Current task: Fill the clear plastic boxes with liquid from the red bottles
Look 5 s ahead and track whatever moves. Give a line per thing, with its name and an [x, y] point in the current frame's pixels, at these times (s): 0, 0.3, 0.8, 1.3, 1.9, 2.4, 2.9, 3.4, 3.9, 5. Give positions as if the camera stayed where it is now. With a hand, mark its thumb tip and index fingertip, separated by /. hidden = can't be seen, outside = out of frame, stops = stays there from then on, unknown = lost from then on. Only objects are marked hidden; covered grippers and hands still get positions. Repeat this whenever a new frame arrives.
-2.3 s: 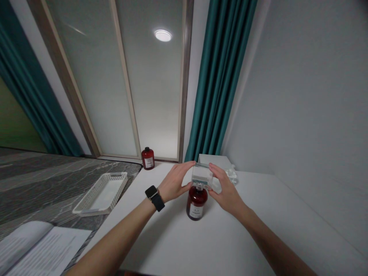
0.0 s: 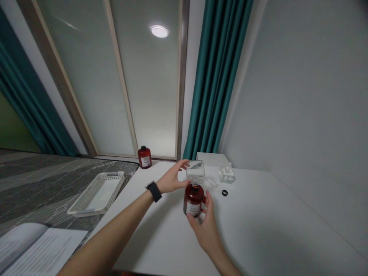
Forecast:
clear square plastic box: [195, 170] [195, 170] [193, 164] [193, 162] [193, 163] [194, 162] [194, 163] stops
red bottle with white label: [193, 200] [194, 198] [192, 189] stops
left hand: [189, 182]/[190, 162] [189, 182]/[189, 161] [188, 174]/[188, 156] [188, 171]/[188, 154] [187, 172]/[189, 153] [187, 161]/[189, 152] [188, 164]/[189, 155] [188, 166]/[191, 153] [188, 169]/[192, 154] [188, 173]/[192, 155]
right hand: [190, 212]/[206, 193] [185, 203]/[203, 188] [185, 191]/[198, 179] [191, 188]/[203, 176] [201, 159]/[198, 158] [198, 161]/[195, 158] [199, 163]/[197, 157] [199, 166]/[198, 156] [199, 170]/[198, 157] [200, 173]/[198, 158]

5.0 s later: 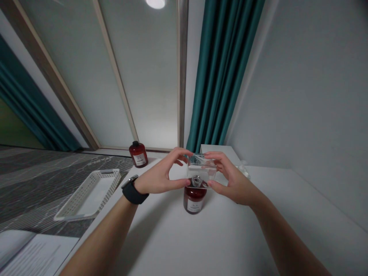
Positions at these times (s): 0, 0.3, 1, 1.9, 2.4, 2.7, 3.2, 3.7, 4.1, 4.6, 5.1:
clear square plastic box: [201, 170] [201, 170] [201, 167] [199, 164] [199, 164] [201, 164] [197, 162] [197, 162] [188, 164] [164, 171] [171, 183]
left hand: [190, 182]/[195, 156] [191, 182]/[195, 156] [190, 174]/[195, 152] [190, 165]/[193, 153] [191, 171]/[192, 152] [191, 175]/[193, 150] [189, 157]/[191, 149] [180, 150]/[192, 150] [183, 168]/[181, 151] [160, 175]/[156, 164] [166, 186]/[163, 172]
right hand: [208, 181]/[204, 160] [208, 182]/[204, 160] [206, 174]/[203, 156] [205, 160]/[202, 159] [205, 164]/[205, 156] [207, 164]/[205, 158] [205, 163]/[202, 151] [201, 170]/[206, 148] [208, 165]/[204, 150] [186, 189]/[192, 166] [195, 179]/[195, 163]

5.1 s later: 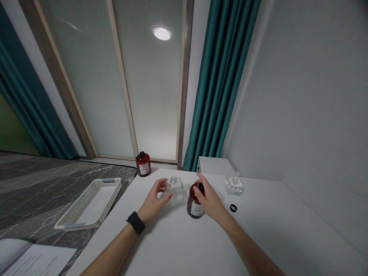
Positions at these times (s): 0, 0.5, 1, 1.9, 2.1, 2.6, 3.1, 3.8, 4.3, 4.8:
clear square plastic box: [174, 191] [179, 197] [183, 204] [185, 204] [185, 204] [186, 209] [188, 212] [192, 221] [194, 222] [194, 223]
red bottle with white label: [197, 200] [202, 196] stops
clear plastic stopper with white stem: hidden hidden hidden hidden [223, 191] [219, 199] [211, 207] [202, 212] [198, 214] [198, 214]
left hand: [171, 193]/[167, 180] [175, 203]/[173, 187] [179, 213]/[178, 195] [180, 211]/[179, 193] [180, 213]/[179, 193] [184, 217]/[184, 193] [186, 224]/[187, 196] [195, 240]/[193, 210] [191, 238]/[192, 212] [191, 239]/[191, 212]
right hand: [196, 187]/[196, 173] [209, 184]/[210, 172] [223, 194]/[219, 191] [218, 196]/[218, 196] [223, 192]/[223, 191] [225, 201]/[223, 196] [217, 208]/[212, 198] [202, 216]/[201, 200] [203, 222]/[198, 200] [202, 224]/[201, 196]

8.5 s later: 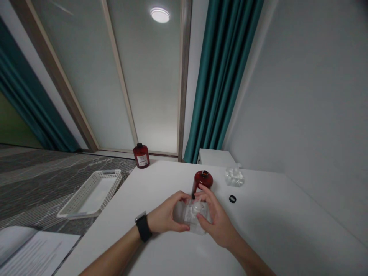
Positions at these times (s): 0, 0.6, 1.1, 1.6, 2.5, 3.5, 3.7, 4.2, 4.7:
left hand: [189, 231]/[191, 204] [193, 233]/[196, 200] [190, 230]/[195, 200] [192, 229]/[192, 197] [185, 228]/[191, 196] [188, 232]/[189, 204] [190, 232]/[189, 204] [181, 196]/[183, 192] [189, 181]/[188, 175]
right hand: [196, 214]/[199, 187] [196, 212]/[200, 186] [197, 213]/[199, 183] [196, 216]/[201, 185] [197, 218]/[197, 190] [198, 214]/[192, 193] [202, 217]/[194, 191] [239, 210]/[233, 191] [232, 202]/[228, 186]

